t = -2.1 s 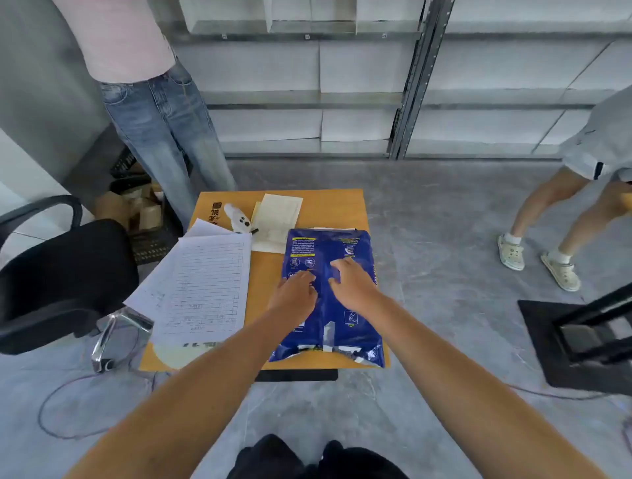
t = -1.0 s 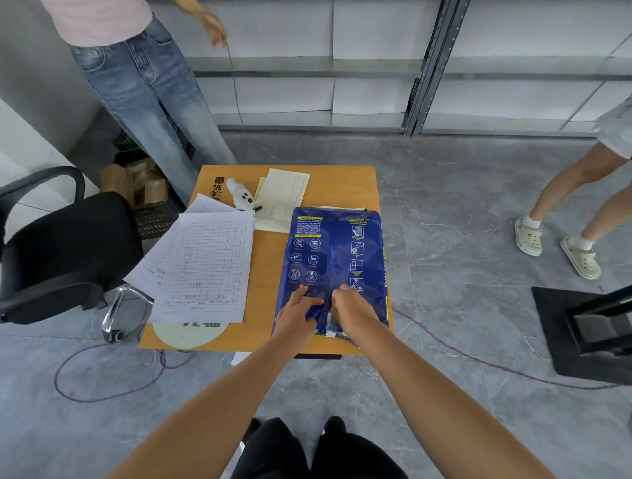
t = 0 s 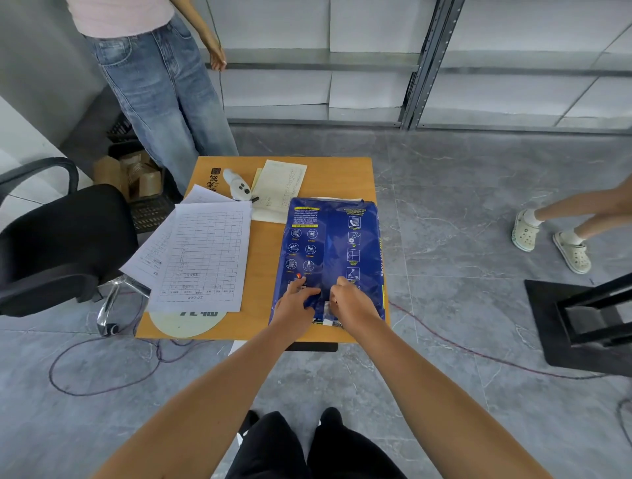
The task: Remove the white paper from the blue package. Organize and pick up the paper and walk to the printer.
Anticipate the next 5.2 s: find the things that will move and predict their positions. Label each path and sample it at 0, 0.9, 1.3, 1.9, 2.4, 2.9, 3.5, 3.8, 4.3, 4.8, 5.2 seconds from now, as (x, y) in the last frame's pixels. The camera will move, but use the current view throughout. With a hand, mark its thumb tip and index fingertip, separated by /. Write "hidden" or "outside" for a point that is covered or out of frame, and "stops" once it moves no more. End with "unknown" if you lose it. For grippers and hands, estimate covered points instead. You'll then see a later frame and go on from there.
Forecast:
blue paper package: (330, 260) (328, 261) (325, 262) (329, 253) (332, 247) (333, 246) (331, 244) (331, 243) (333, 238) stops
stack of white paper: hidden (353, 278) (353, 278) (353, 278) (353, 278) (353, 278) (353, 278) (313, 301) (312, 304) (311, 313) (309, 320)
left hand: (308, 308)/(318, 289) (379, 276)/(391, 273) (374, 290)/(379, 289) (300, 294)/(293, 288) (275, 308)/(275, 313) (284, 305)/(274, 306) (288, 302)/(279, 310) (283, 306)/(276, 311) (286, 313)/(281, 309) (285, 308)/(286, 316) (296, 300)/(296, 302)
right hand: (335, 303)/(333, 294) (326, 342)/(326, 331) (376, 315)/(374, 290) (377, 324)/(377, 322) (380, 322)/(382, 323) (387, 329)/(392, 324) (373, 312)/(375, 322) (369, 318)/(373, 324) (373, 319)/(380, 321) (371, 316)/(370, 320) (366, 311)/(357, 319)

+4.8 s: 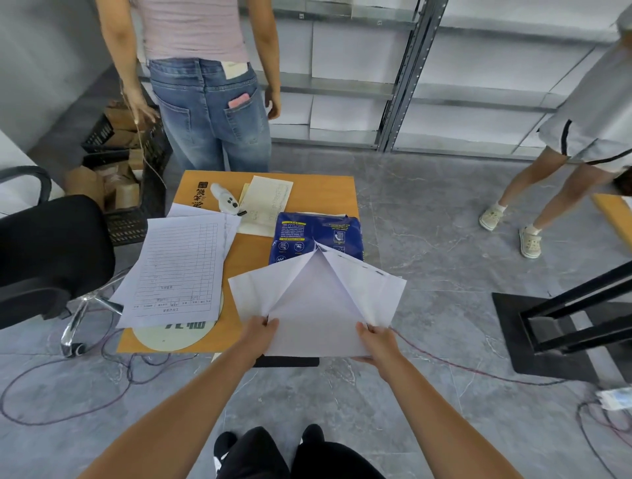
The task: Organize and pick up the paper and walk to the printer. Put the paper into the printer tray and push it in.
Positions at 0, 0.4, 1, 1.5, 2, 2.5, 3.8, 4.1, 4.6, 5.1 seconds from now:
stack of white paper: (317, 311) (318, 316) (319, 324) (299, 372) outside outside hidden hidden hidden hidden
left hand: (274, 319)/(274, 327) (286, 310)/(285, 312) (278, 316)/(281, 317) (265, 346)/(273, 332) (233, 398)/(247, 391) outside unknown
right hand: (357, 324)/(356, 328) (352, 320)/(343, 328) (357, 316)/(349, 326) (350, 339)/(348, 345) (339, 428)/(336, 411) outside unknown

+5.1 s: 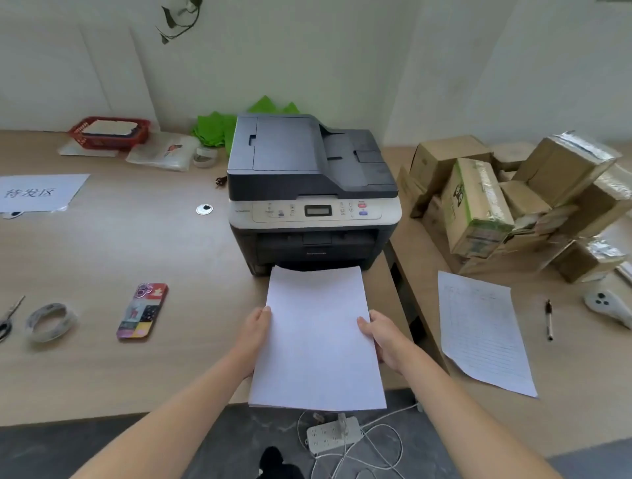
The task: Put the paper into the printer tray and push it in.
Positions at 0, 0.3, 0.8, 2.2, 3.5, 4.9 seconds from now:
stack of white paper: (317, 336) (315, 328) (320, 313) (318, 298) stops
black printer paper tray: (325, 252) (325, 252) (325, 252) (325, 252) (321, 306) (315, 269)
left hand: (267, 308)/(277, 318) (271, 305)/(278, 320) (277, 297)/(286, 301) (303, 335)/(265, 291) (276, 316)/(277, 315) (295, 291)/(290, 299)
right hand: (358, 319)/(353, 321) (350, 315)/(352, 318) (353, 301)/(360, 302) (338, 336)/(360, 284) (359, 312)/(366, 313) (346, 298)/(342, 287)

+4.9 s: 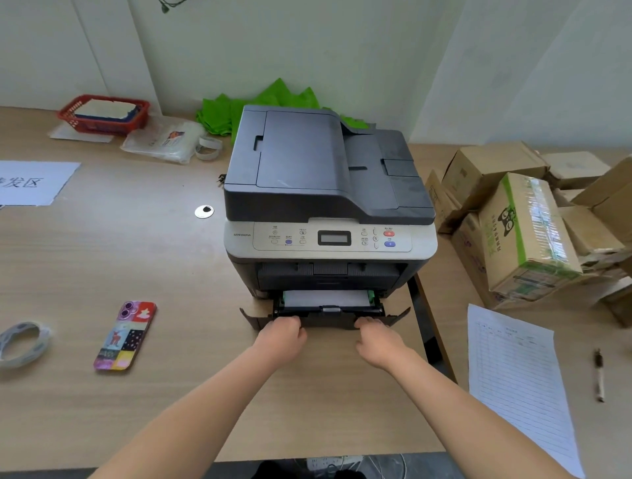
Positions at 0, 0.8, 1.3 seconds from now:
black printer paper tray: (327, 314) (327, 294) (332, 299)
left hand: (301, 329)/(294, 337) (304, 306)/(295, 299) (312, 287)/(319, 286)
right hand: (360, 340)/(356, 323) (356, 311)/(359, 299) (353, 296)/(344, 289)

